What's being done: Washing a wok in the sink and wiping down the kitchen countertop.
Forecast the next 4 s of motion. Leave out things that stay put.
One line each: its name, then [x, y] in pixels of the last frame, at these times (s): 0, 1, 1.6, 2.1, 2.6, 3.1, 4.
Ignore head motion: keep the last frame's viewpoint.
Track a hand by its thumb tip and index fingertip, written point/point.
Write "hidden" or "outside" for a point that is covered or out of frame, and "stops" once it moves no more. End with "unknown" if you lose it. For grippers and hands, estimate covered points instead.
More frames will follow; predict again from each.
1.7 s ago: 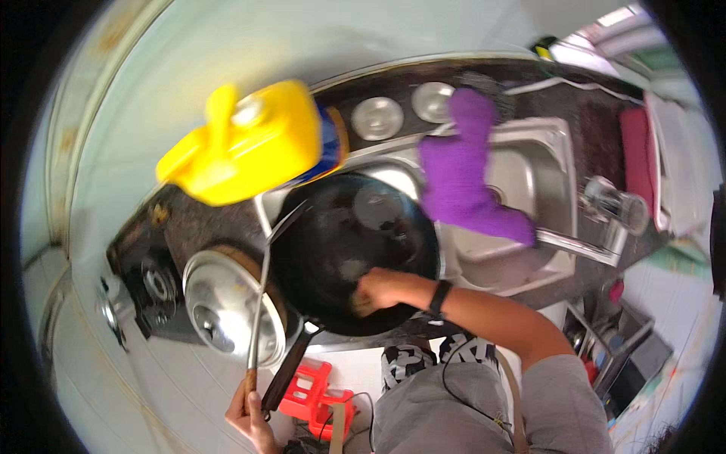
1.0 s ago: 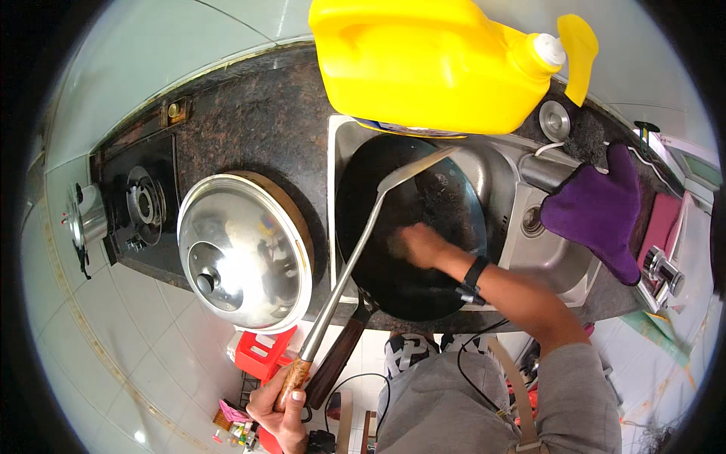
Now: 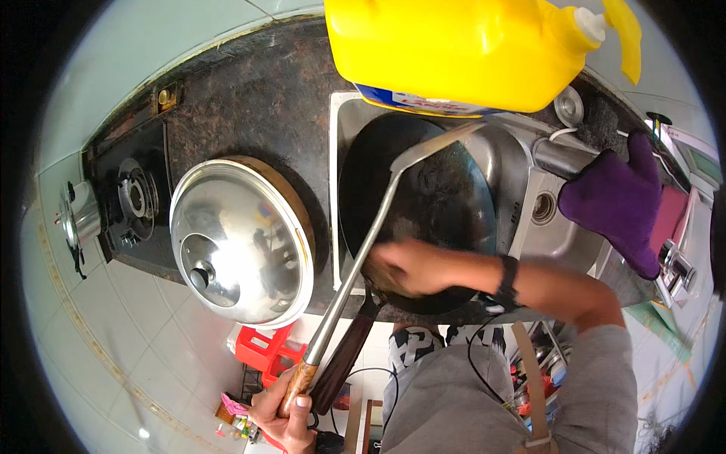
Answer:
metal spatula with wooden handle: [360, 260] [359, 247] [366, 255] [350, 260] [339, 253] [345, 248] [346, 268]
beige loofah scrubber: [381, 272] [421, 217] [414, 169] [428, 192] [461, 256] [416, 284] [391, 203]
left hand: [300, 394]/[291, 370] [303, 390]/[287, 363] [308, 389]/[291, 360] [299, 384]/[292, 367] [298, 380]/[295, 361] [299, 379]/[296, 359] [296, 384]/[283, 363]
right hand: [393, 263]/[393, 259] [433, 220]/[429, 214] [412, 174]/[409, 168] [429, 201]/[427, 196] [459, 259]/[456, 250] [418, 273]/[409, 269] [398, 208]/[395, 200]

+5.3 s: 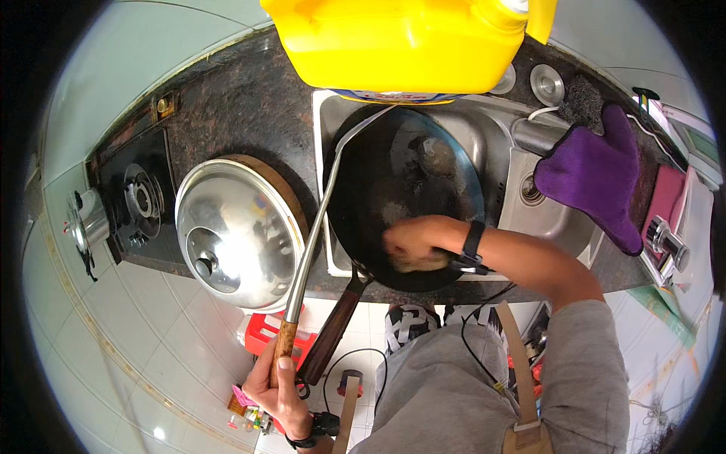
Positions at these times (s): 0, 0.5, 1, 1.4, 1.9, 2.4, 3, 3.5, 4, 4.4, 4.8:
metal spatula with wooden handle: [316, 227] [307, 232] [306, 225] [327, 217] [327, 223] [339, 225] [338, 227] [348, 224] [336, 226] [346, 234] [347, 237]
beige loofah scrubber: [417, 260] [362, 259] [360, 260] [433, 149] [374, 157] [344, 167] [346, 174] [360, 125] [450, 172] [418, 147] [398, 266]
black wok with dark handle: [405, 199] [403, 200] [403, 202] [405, 198] [401, 201] [398, 199] [397, 198] [405, 198] [402, 200] [394, 201] [384, 202]
left hand: [282, 357]/[274, 338] [275, 360]/[271, 341] [274, 359]/[268, 339] [283, 358]/[273, 337] [286, 359]/[275, 339] [291, 359]/[277, 336] [292, 356]/[282, 334] [296, 357]/[284, 334] [290, 356]/[281, 336] [298, 359]/[285, 337] [298, 359]/[289, 336]
right hand: [406, 247]/[396, 245] [376, 253]/[364, 250] [380, 259]/[371, 255] [444, 172]/[443, 172] [380, 154]/[382, 155] [359, 164]/[358, 163] [356, 169]/[354, 165] [368, 136]/[368, 123] [447, 188]/[447, 187] [425, 151]/[425, 150] [408, 261]/[401, 257]

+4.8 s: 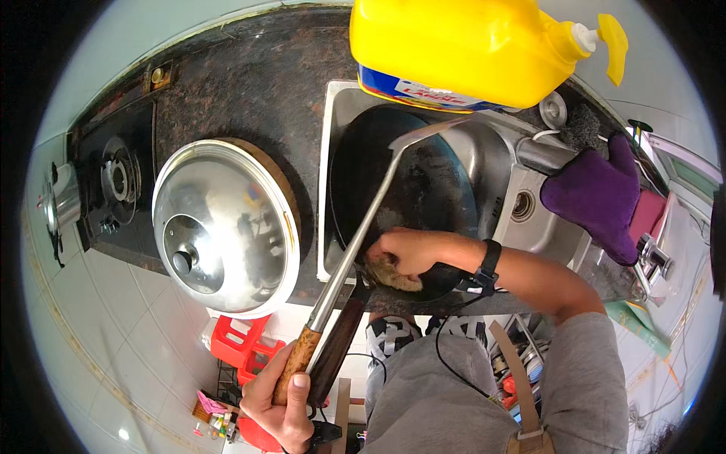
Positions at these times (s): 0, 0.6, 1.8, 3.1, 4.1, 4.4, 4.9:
metal spatula with wooden handle: [360, 236] [355, 231] [358, 227] [375, 232] [364, 236] [352, 238] [361, 233]
beige loofah scrubber: [390, 274] [435, 274] [411, 277] [408, 257] [390, 257] [428, 213] [415, 205]
right hand: [401, 269]/[393, 264] [430, 262]/[427, 262] [418, 274]/[413, 271] [396, 241]/[392, 237] [390, 243]/[380, 240] [427, 215]/[421, 205] [419, 206]/[413, 201]

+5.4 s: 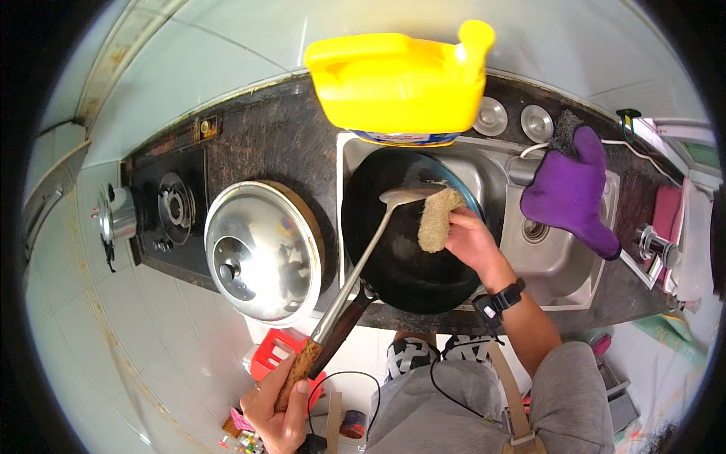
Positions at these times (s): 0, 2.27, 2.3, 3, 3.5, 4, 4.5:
metal spatula with wooden handle: [362, 263] [389, 273] [385, 274] [355, 272] [365, 261] [400, 277] [410, 294]
beige loofah scrubber: [437, 218] [435, 279] [426, 289] [365, 262] [433, 276] [603, 271] [586, 249]
chrome swivel faucet with spray head: [641, 263] [641, 263] [641, 263] [641, 263] [641, 263] [636, 266] [600, 310]
left hand: [306, 382]/[288, 359] [360, 381]/[385, 406] [358, 380]/[385, 406] [352, 377]/[380, 406] [356, 370]/[382, 403] [387, 373]/[407, 404] [400, 376]/[416, 404]
right hand: [449, 213]/[436, 200] [438, 277]/[435, 272] [427, 283]/[423, 279] [374, 256]/[362, 250] [444, 278]/[438, 271] [607, 265]/[603, 248] [609, 307]/[607, 281]

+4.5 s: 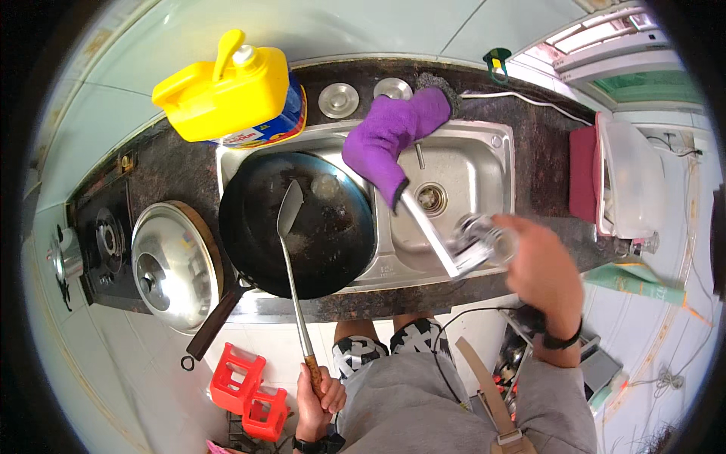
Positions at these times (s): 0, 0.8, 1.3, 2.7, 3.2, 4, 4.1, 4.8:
metal spatula with wooden handle: [292, 281] [306, 280] [309, 267] [311, 230] [334, 248] [373, 250] [372, 252] [320, 237]
beige loofah scrubber: [471, 201] [423, 171] [378, 213] [325, 251] [339, 241] [386, 243] [386, 244] [321, 219]
chrome swivel faucet with spray head: [451, 252] [248, 182] stops
left hand: [298, 364]/[322, 392] [307, 350]/[325, 380] [312, 330]/[318, 360] [328, 276]/[349, 304] [352, 296]/[373, 326] [330, 184]/[340, 180] [331, 181]/[345, 181] [336, 258]/[349, 268]
right hand: [508, 256]/[494, 227] [429, 175]/[413, 156] [390, 213]/[384, 205] [331, 222]/[329, 228] [329, 215]/[325, 220] [371, 220]/[366, 217] [372, 219]/[367, 217] [311, 197]/[307, 203]

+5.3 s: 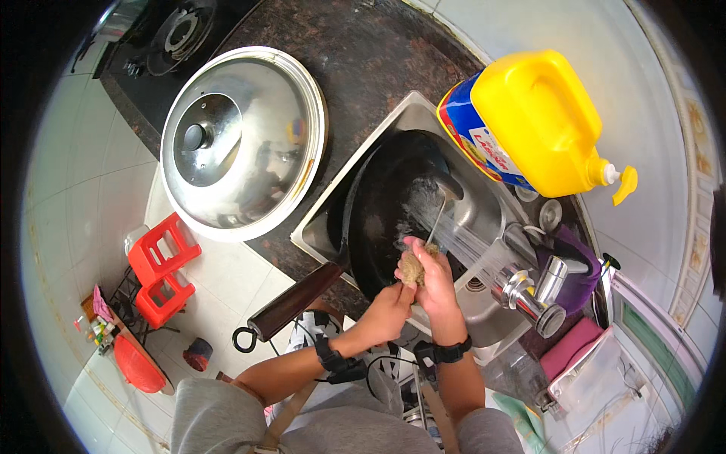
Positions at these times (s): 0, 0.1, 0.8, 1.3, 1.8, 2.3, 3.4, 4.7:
metal spatula with wooden handle: [428, 244] [425, 241] [413, 269] [404, 279] [360, 234] [317, 209] [300, 182] [329, 175]
beige loofah scrubber: [413, 267] [408, 263] hidden hidden [402, 258] hidden [361, 220] [409, 255]
left hand: [413, 280]/[411, 301] [411, 282]/[407, 302] [385, 321]/[374, 333] [353, 357]/[335, 363] [259, 367]/[247, 373] [219, 365]/[214, 370] [221, 342]/[230, 353] [231, 343]/[237, 352]
right hand: [421, 238]/[411, 237] [415, 233]/[405, 237] [446, 238]/[456, 220] [435, 230]/[436, 222] [402, 262]/[405, 256] [423, 230]/[423, 224] [377, 222]/[376, 213] [405, 256]/[402, 252]

